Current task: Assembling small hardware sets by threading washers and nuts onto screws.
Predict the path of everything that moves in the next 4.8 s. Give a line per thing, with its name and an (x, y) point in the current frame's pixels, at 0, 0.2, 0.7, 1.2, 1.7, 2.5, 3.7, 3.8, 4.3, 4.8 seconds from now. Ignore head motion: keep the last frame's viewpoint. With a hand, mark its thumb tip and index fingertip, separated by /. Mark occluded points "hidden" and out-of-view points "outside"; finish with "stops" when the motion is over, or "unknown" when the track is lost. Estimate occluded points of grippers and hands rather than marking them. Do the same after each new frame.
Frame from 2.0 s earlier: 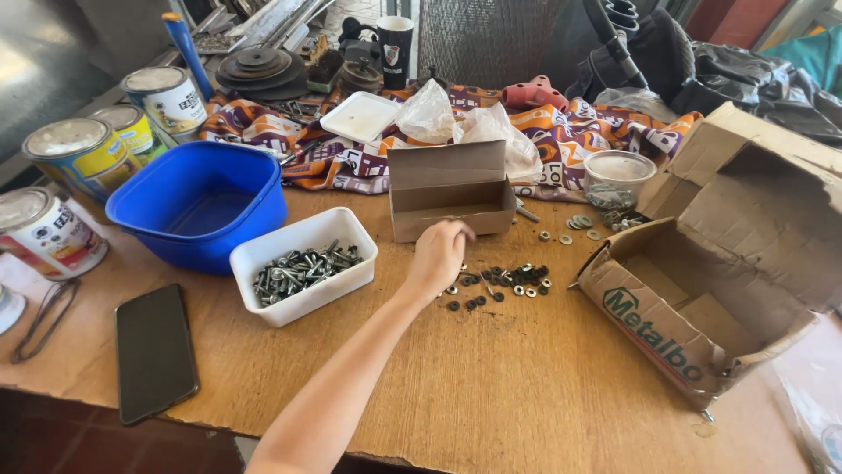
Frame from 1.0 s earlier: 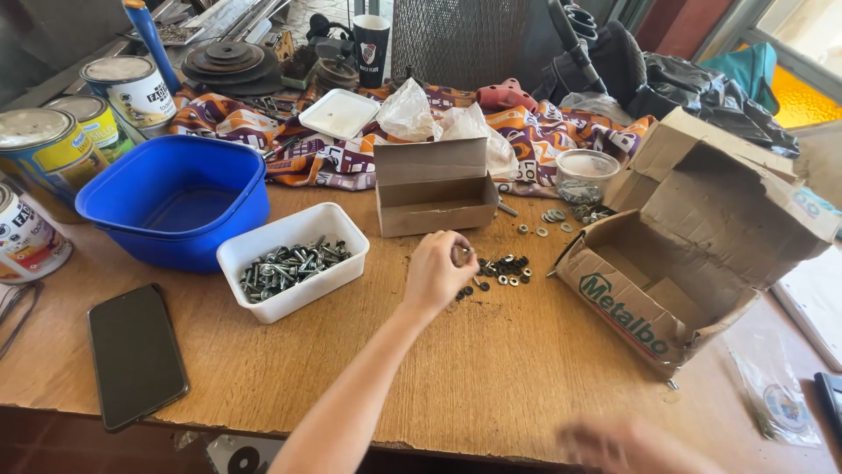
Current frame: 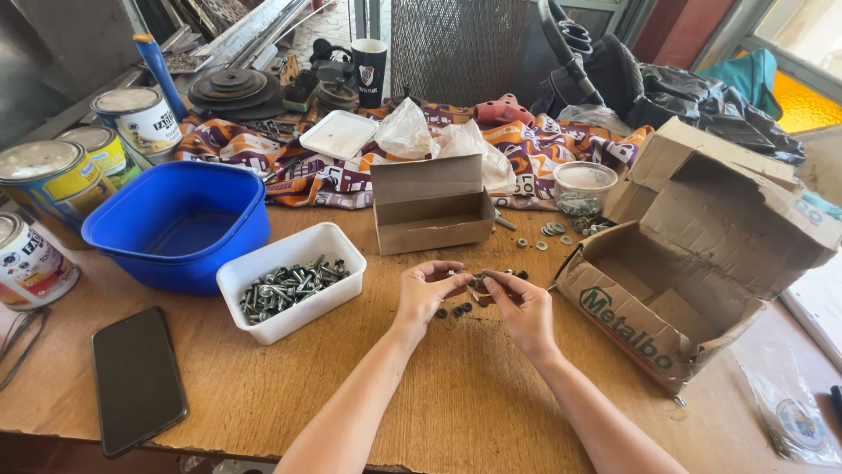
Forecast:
left hand: (472, 279)/(462, 264) (478, 277)/(467, 259) (485, 292)/(493, 265) (475, 281)/(481, 272) (480, 281)/(484, 273) (481, 278)/(479, 271) (478, 275)/(475, 262) (478, 275)/(474, 262) (480, 277)/(476, 262) (484, 279)/(481, 265)
right hand: (487, 281)/(483, 274) (483, 285)/(480, 279) (485, 280)/(484, 276) (473, 294)/(477, 280) (497, 284)/(504, 270) (501, 273)/(509, 267) (499, 275)/(497, 270) (495, 278)/(498, 268) (494, 278)/(494, 267) (500, 277)/(496, 279)

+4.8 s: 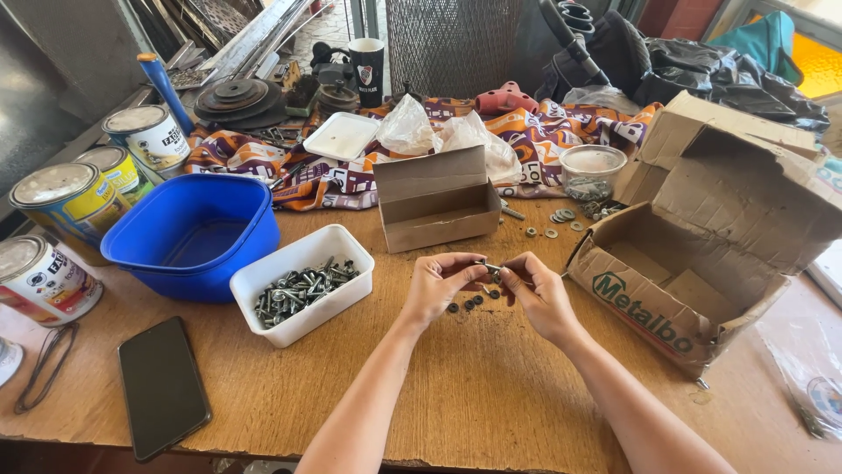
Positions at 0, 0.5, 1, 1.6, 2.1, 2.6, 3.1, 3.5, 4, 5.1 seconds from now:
left hand: (489, 272)/(486, 258) (491, 274)/(490, 263) (495, 279)/(495, 267) (490, 273)/(488, 261) (491, 277)/(488, 263) (495, 282)/(493, 267) (491, 276)/(488, 263) (494, 279)/(491, 267) (496, 283)/(493, 269) (496, 287)/(495, 273)
right hand: (506, 269)/(502, 271) (505, 266)/(504, 269) (513, 261)/(511, 286) (507, 266)/(503, 272) (506, 267)/(503, 286) (509, 261)/(509, 301) (508, 264)/(500, 275) (506, 265)/(499, 288) (503, 267)/(501, 292) (505, 267)/(506, 302)

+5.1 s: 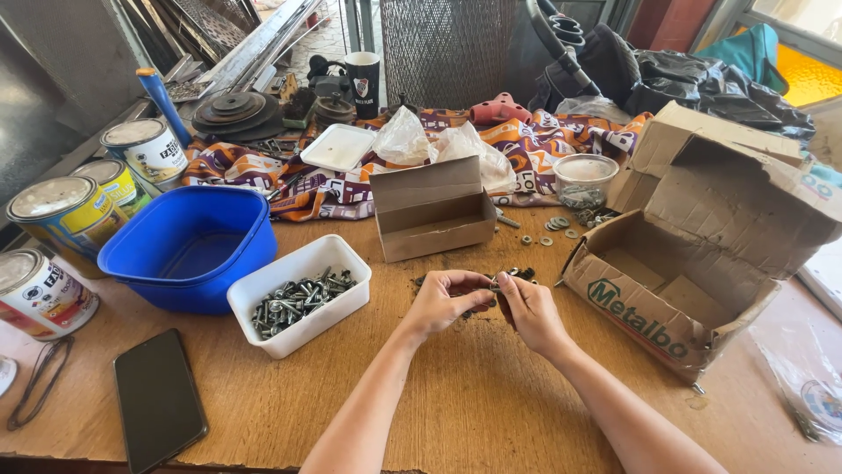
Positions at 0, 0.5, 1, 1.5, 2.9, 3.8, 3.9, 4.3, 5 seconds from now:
silver hex-head screw: (497, 288) (489, 280) (497, 288) (497, 286) (491, 286) (487, 284) stops
left hand: (491, 295)/(490, 281) (489, 291)/(487, 276) (493, 297)/(490, 280) (496, 296)/(494, 278) (492, 295)/(489, 278) (485, 288)/(490, 287) (482, 287)/(487, 289) (477, 274)/(475, 298) (479, 279)/(469, 305)
right hand: (499, 275)/(501, 310) (499, 277)/(495, 292) (501, 275)/(499, 300) (501, 273)/(506, 311) (496, 273)/(495, 300) (492, 274)/(489, 297) (491, 278)/(488, 294) (488, 288)/(488, 276) (488, 285)/(485, 284)

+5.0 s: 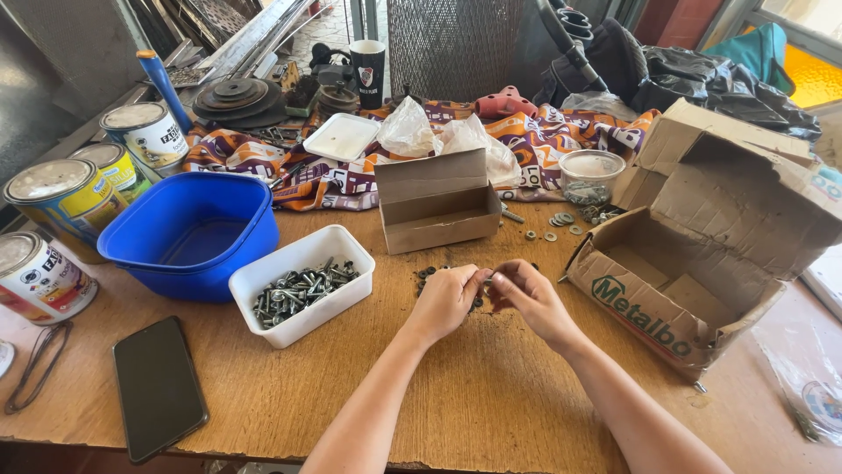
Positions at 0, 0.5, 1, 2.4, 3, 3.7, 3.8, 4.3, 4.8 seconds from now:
black-backed metal washer: hidden hidden hidden hidden hidden (454, 270) (454, 269) (488, 272) (487, 272)
silver hex-head screw: hidden hidden hidden hidden hidden hidden hidden (549, 249) (498, 282)
left hand: (486, 273)/(475, 299) (487, 272)/(474, 299) (488, 270)/(474, 295) (335, 247)/(333, 265) (420, 290)/(434, 286) (429, 285)/(441, 288) (429, 284)/(440, 288) (485, 276)/(483, 267) (483, 278)/(483, 267)
right hand: (495, 280)/(492, 279) (500, 273)/(491, 280) (495, 281)/(496, 276) (510, 266)/(520, 255) (646, 257)/(655, 241) (665, 282)/(635, 266) (662, 280)/(636, 271) (552, 257)/(554, 236) (505, 289)/(508, 280)

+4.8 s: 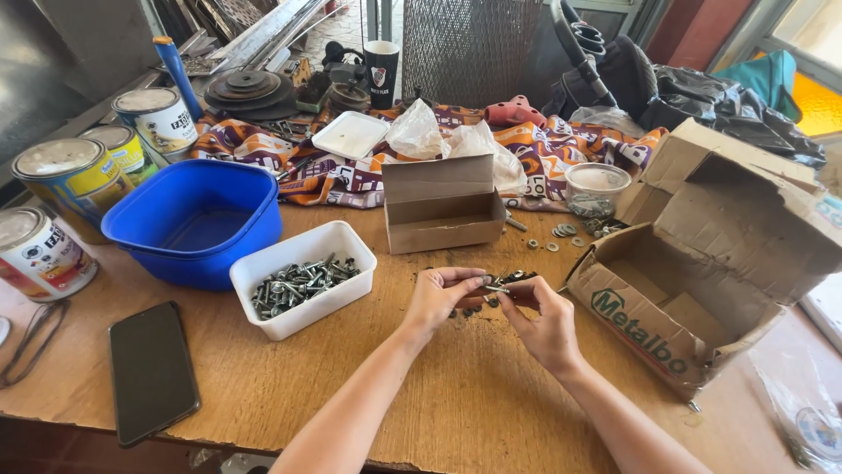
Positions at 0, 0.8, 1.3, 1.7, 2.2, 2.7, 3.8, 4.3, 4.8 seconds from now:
left hand: (483, 284)/(483, 273) (489, 287)/(483, 271) (486, 283)/(483, 275) (491, 286)/(489, 275) (489, 290)/(484, 276) (494, 297)/(490, 282) (495, 301)/(490, 284) (491, 297)/(486, 281) (490, 291)/(485, 279)

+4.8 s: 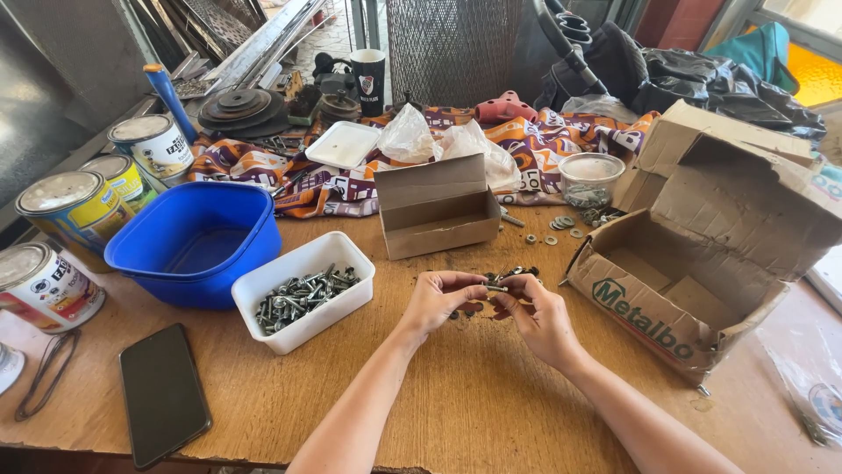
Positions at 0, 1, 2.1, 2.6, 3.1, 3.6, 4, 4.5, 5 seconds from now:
black-backed metal washer: (487, 287) (489, 289) (494, 296) stops
left hand: (488, 291)/(482, 278) (490, 294)/(485, 282) (491, 297)/(488, 287) (492, 298)/(489, 287) stops
right hand: (501, 293)/(499, 287) (501, 294)/(502, 289) (504, 291)/(503, 307) (504, 292)/(502, 305) (503, 291)/(503, 311) (501, 293)/(500, 308) (504, 290)/(503, 317) (501, 292)/(496, 303) (502, 290)/(500, 316)

